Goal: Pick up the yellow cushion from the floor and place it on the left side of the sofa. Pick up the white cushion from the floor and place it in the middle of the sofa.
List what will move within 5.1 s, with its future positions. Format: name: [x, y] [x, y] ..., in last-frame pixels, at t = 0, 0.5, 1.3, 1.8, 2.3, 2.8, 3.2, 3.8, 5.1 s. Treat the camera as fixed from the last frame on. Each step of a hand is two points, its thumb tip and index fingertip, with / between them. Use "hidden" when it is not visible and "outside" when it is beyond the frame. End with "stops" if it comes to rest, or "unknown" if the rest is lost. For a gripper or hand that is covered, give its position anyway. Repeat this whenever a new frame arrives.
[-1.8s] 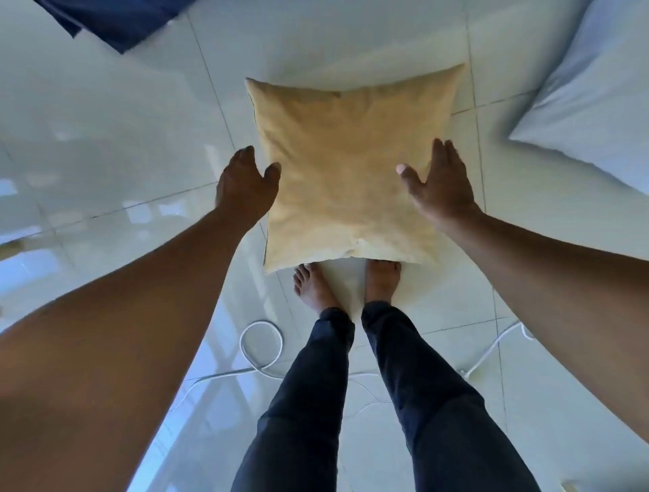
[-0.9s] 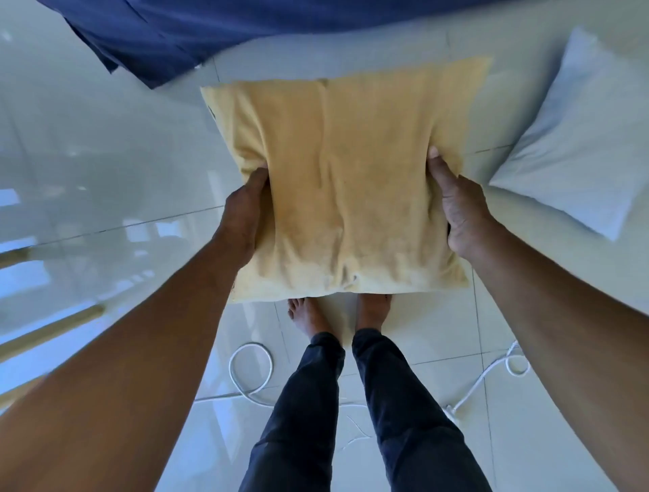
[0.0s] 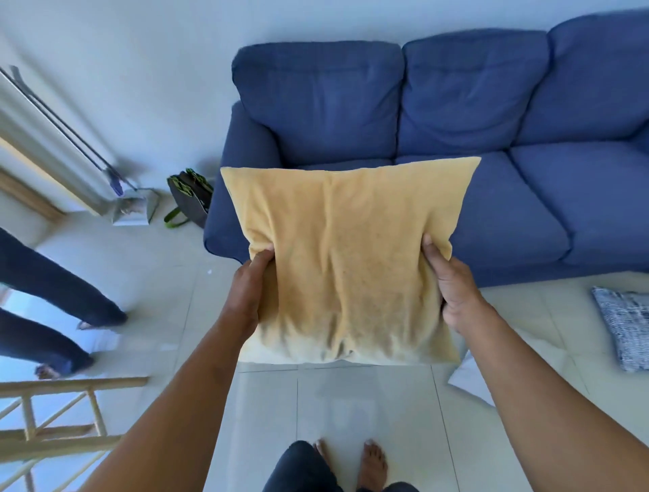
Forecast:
yellow cushion: [350, 264] [342, 204] [319, 119] [326, 98] [332, 106] [332, 131] [330, 126] [329, 122] [360, 141]
left hand: [274, 244]/[284, 255] [257, 183]/[273, 188] [257, 86]/[264, 99] [280, 59]/[275, 79] [295, 72]/[289, 82] [305, 108]/[296, 110] [287, 78]/[283, 84] [287, 76]/[284, 81] [546, 210]/[552, 194]
right hand: [420, 232]/[408, 240] [425, 143]/[410, 160] [363, 51]/[368, 76] [363, 35]/[366, 60] [361, 61]/[365, 73] [351, 94]/[362, 106] [361, 73]/[367, 74] [375, 67]/[385, 81] [584, 246]/[618, 270]

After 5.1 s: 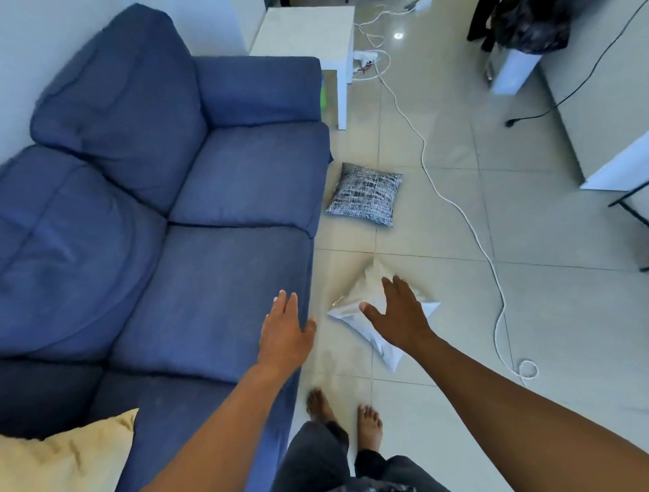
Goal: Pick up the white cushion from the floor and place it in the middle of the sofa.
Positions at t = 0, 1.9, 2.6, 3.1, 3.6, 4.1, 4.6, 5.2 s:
white cushion: [379, 312] [388, 298] [390, 228] [307, 182] [196, 193] [125, 235] [93, 243] [93, 249]
left hand: [311, 313]/[288, 289] [359, 306]/[355, 310] [339, 285]/[336, 274] [270, 185]/[270, 193] [158, 214]/[158, 220] [113, 272]/[100, 279] [88, 282]/[75, 294] [28, 301]/[37, 302]
right hand: [363, 300]/[386, 276] [401, 367]/[404, 366] [423, 195]/[418, 213] [334, 161]/[339, 167] [216, 167]/[223, 164] [131, 201]/[145, 202] [112, 217]/[118, 212] [96, 202]/[98, 200]

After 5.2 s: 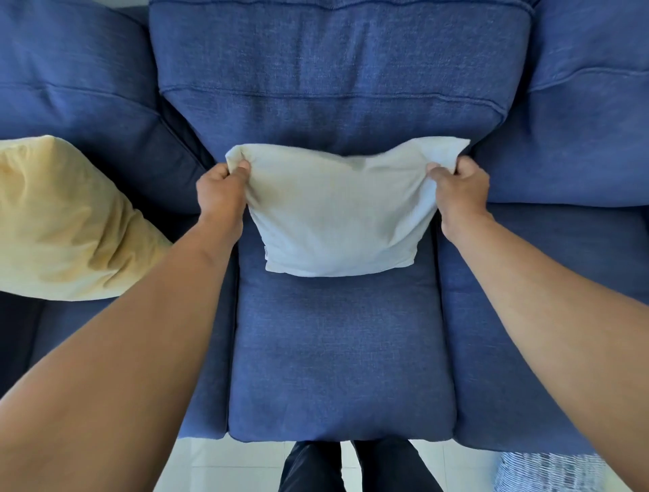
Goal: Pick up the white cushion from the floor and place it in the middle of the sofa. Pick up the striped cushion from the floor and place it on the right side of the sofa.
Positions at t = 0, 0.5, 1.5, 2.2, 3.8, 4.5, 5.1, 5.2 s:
white cushion: [340, 211] [340, 206] [351, 220] stops
black and white striped cushion: [550, 475] [550, 475] [550, 475] [550, 475] outside outside outside outside
left hand: [246, 163]/[247, 175] [236, 195]/[239, 213] outside outside [643, 482]/[634, 484] outside outside outside
right hand: [430, 164]/[434, 169] [450, 184]/[465, 184] outside outside unknown

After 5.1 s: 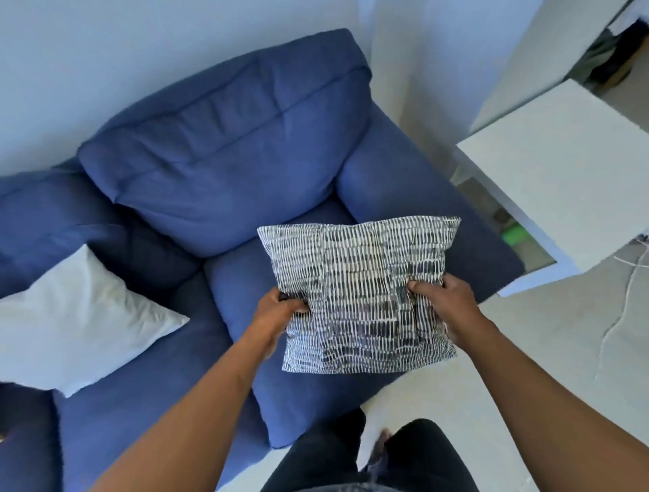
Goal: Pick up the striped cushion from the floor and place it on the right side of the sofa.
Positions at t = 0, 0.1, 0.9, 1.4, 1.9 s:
black and white striped cushion: [362, 296] [343, 284] [271, 217] [267, 211] [264, 204]
left hand: [305, 311]/[300, 298] [284, 302]/[280, 291] [233, 250]/[225, 243] [202, 208]/[200, 208] [183, 213]/[189, 218]
right hand: [410, 282]/[416, 279] [383, 265]/[389, 261] [300, 191]/[310, 188] [289, 161]/[293, 158] [302, 151]/[310, 158]

